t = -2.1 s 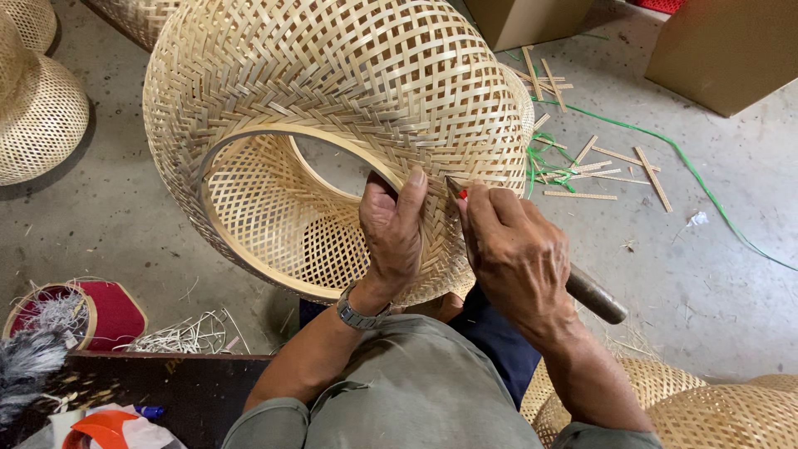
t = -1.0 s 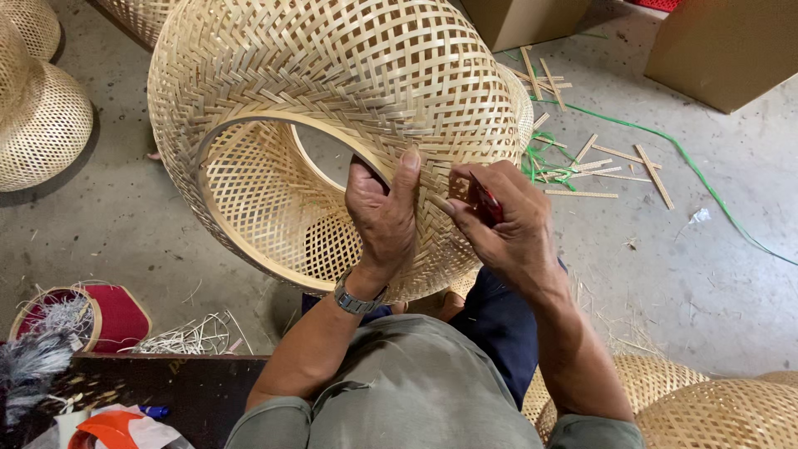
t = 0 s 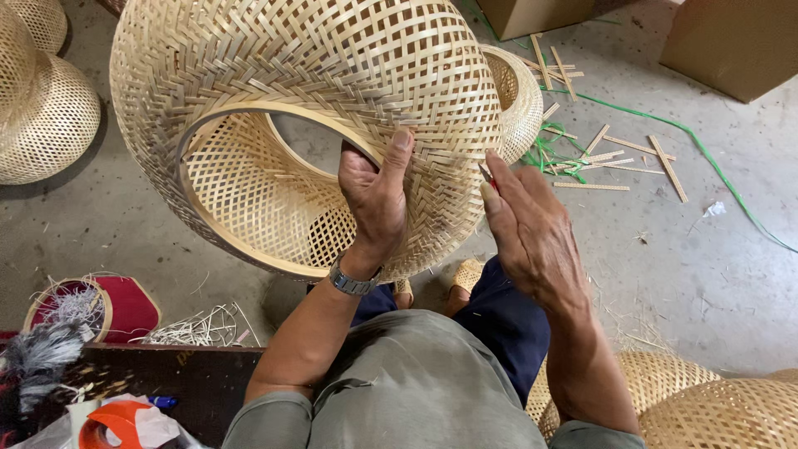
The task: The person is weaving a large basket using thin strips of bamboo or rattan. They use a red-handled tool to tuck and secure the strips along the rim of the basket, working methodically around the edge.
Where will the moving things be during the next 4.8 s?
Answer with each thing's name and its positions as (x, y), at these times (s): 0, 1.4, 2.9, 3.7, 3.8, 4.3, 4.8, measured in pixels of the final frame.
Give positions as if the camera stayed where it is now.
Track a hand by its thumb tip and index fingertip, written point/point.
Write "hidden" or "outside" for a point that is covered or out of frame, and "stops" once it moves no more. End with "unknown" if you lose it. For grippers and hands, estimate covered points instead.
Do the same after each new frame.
large woven bamboo basket: (307, 122) (308, 128) (308, 129) (313, 129) (316, 129) (317, 132) (320, 133)
knife with red marking and long handle: (521, 222) (512, 229) (515, 231) (522, 232) (522, 235) (529, 236) (531, 239)
left hand: (402, 141)/(397, 138) (406, 157)/(402, 153) (391, 153)/(390, 164) (404, 160)/(395, 153) (405, 161)/(396, 154) (408, 165)/(399, 160) (412, 166)/(405, 163)
right hand: (490, 191)/(493, 154) (446, 185)/(456, 178) (471, 195)/(469, 162) (443, 191)/(455, 168) (443, 194)/(456, 172) (443, 194)/(460, 168) (443, 194)/(461, 176)

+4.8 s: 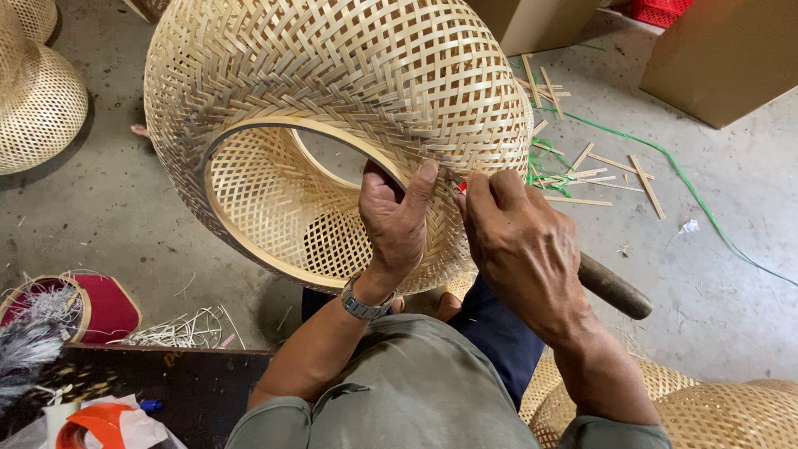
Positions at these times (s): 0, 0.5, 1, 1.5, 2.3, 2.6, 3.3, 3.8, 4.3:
large woven bamboo basket: (338, 135) (339, 135) (341, 135) (344, 137) (351, 133) (353, 129) (352, 134) stops
knife with red marking and long handle: (546, 247) (544, 245) (537, 246) (507, 225) (513, 225) (538, 222) (537, 242) (550, 245) (547, 246)
left hand: (428, 171)/(420, 168) (430, 173)/(417, 182) (428, 173)/(417, 180) (432, 174)/(419, 187) (428, 158)/(420, 155) (430, 156)/(419, 158) (424, 160)/(412, 171) (433, 173)/(424, 165) (434, 175)/(429, 175)
right hand: (460, 200)/(478, 183) (465, 199)/(479, 183) (464, 205)/(476, 185) (451, 203)/(456, 172) (454, 200)/(464, 173) (506, 191)/(504, 167) (499, 209)/(505, 184) (472, 207)/(482, 189) (474, 198)/(484, 195)

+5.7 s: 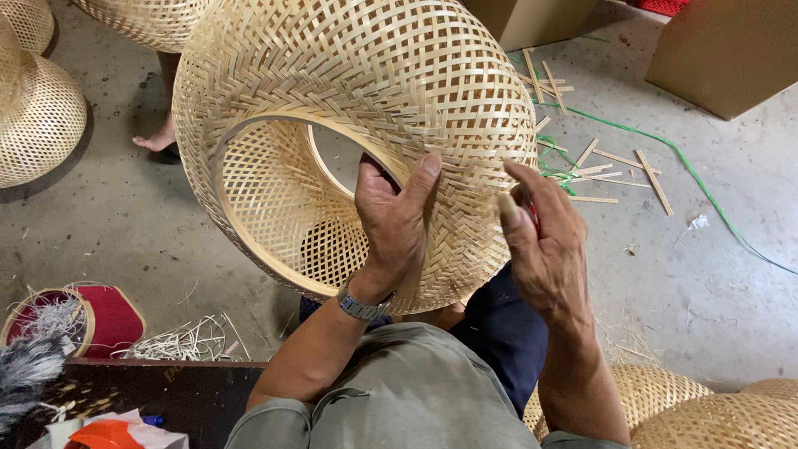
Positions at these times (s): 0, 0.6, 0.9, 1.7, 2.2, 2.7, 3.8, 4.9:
large woven bamboo basket: (355, 142) (359, 143) (352, 144) (358, 148) (359, 149) (400, 156) (320, 133) (315, 130)
knife with red marking and long handle: (541, 237) (543, 240) (550, 241) (573, 256) (571, 268) (581, 211) (522, 238) (527, 246)
left hand: (426, 166)/(411, 157) (414, 158)/(413, 152) (419, 159)/(403, 140) (438, 179)/(410, 142) (442, 184)/(419, 154) (423, 118)/(426, 114) (388, 145)/(383, 139) (405, 158)/(388, 137)
right hand: (500, 205)/(508, 167) (510, 202)/(518, 162) (526, 205)/(523, 168) (487, 216)/(502, 199) (480, 216)/(504, 217) (561, 152)/(556, 129) (520, 181)/(514, 155) (486, 219)/(487, 194)

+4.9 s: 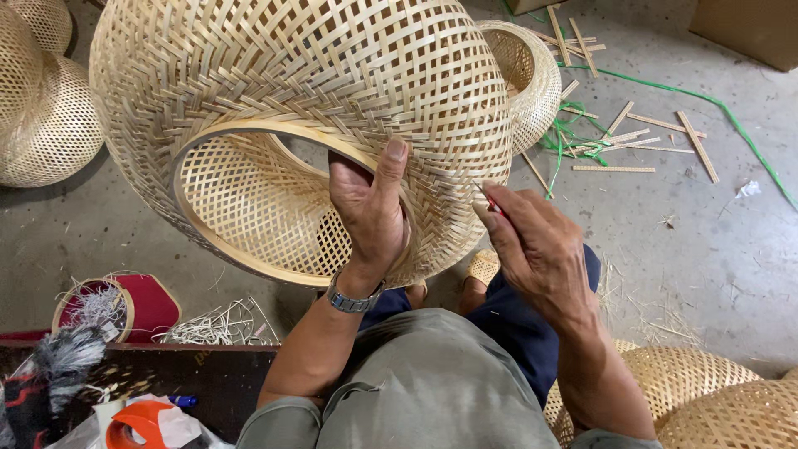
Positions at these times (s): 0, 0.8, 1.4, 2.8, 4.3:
large woven bamboo basket: (302, 125) (299, 119) (299, 123) (298, 141) (304, 139)
knife with red marking and long handle: (530, 239) (511, 221) (553, 231) (533, 235) (503, 220)
left hand: (396, 150)/(379, 127) (413, 169)/(412, 160) (395, 155)/(385, 134) (403, 161)/(397, 153) (414, 163)/(402, 150)
right hand: (485, 211)/(486, 184) (462, 194)/(477, 138) (549, 184)/(564, 147) (455, 199)/(468, 186) (440, 197)/(451, 171)

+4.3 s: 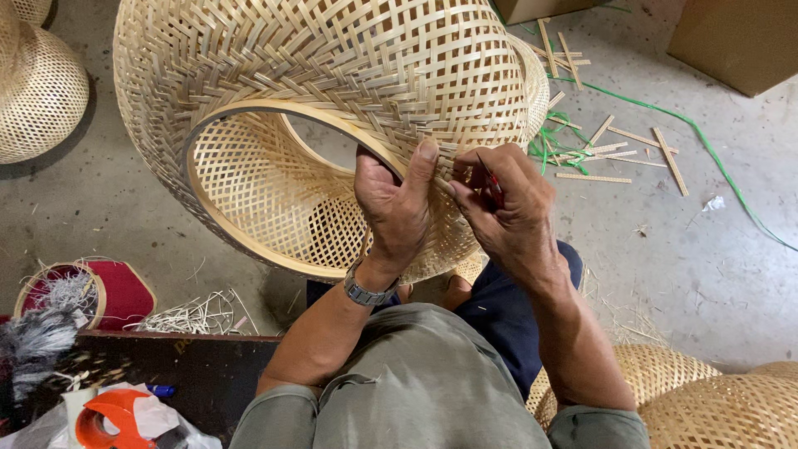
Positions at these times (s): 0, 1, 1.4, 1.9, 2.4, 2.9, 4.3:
knife with red marking and long handle: (511, 210) (543, 225) (540, 227) (544, 229) (522, 220) (509, 203) (545, 228)
right hand: (450, 185)/(463, 160) (468, 184)/(479, 170) (467, 181)/(482, 180) (466, 176)/(492, 188) (462, 195)/(476, 164) (447, 180)/(457, 154) (456, 182)/(478, 185)

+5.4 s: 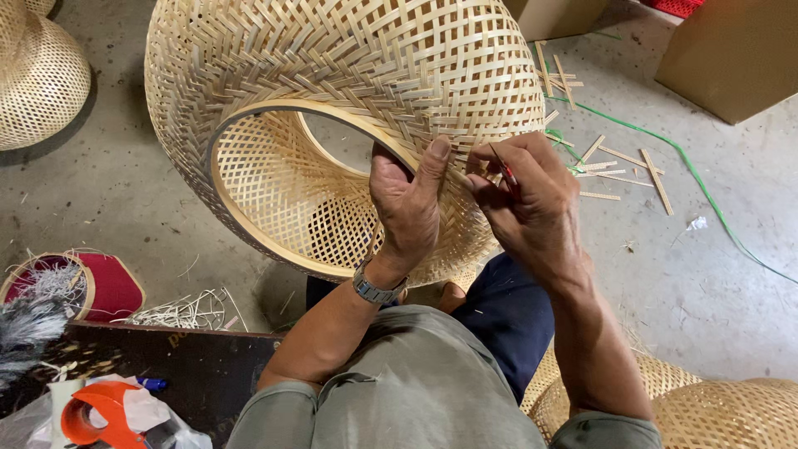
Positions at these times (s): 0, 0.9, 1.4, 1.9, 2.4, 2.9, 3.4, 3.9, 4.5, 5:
knife with red marking and long handle: (524, 202) (527, 195) (556, 230) (555, 226) (557, 226) (540, 230) (521, 198) (525, 194) (569, 226) (566, 227)
left hand: (441, 147)/(426, 133) (434, 135)/(423, 147) (435, 136)/(430, 125) (439, 142)/(434, 142) (439, 143)/(429, 158) (441, 141)/(432, 133) (445, 144)/(430, 155) (441, 145)/(429, 170) (449, 127)/(436, 112) (452, 133)/(444, 134)
right hand: (465, 179)/(475, 149) (472, 169)/(485, 146) (487, 186)/(501, 173) (480, 184)/(494, 187) (483, 177)/(498, 183) (468, 187)/(485, 169) (460, 176)/(473, 140) (464, 169)/(480, 143) (490, 183)/(507, 153) (483, 180)/(501, 156)

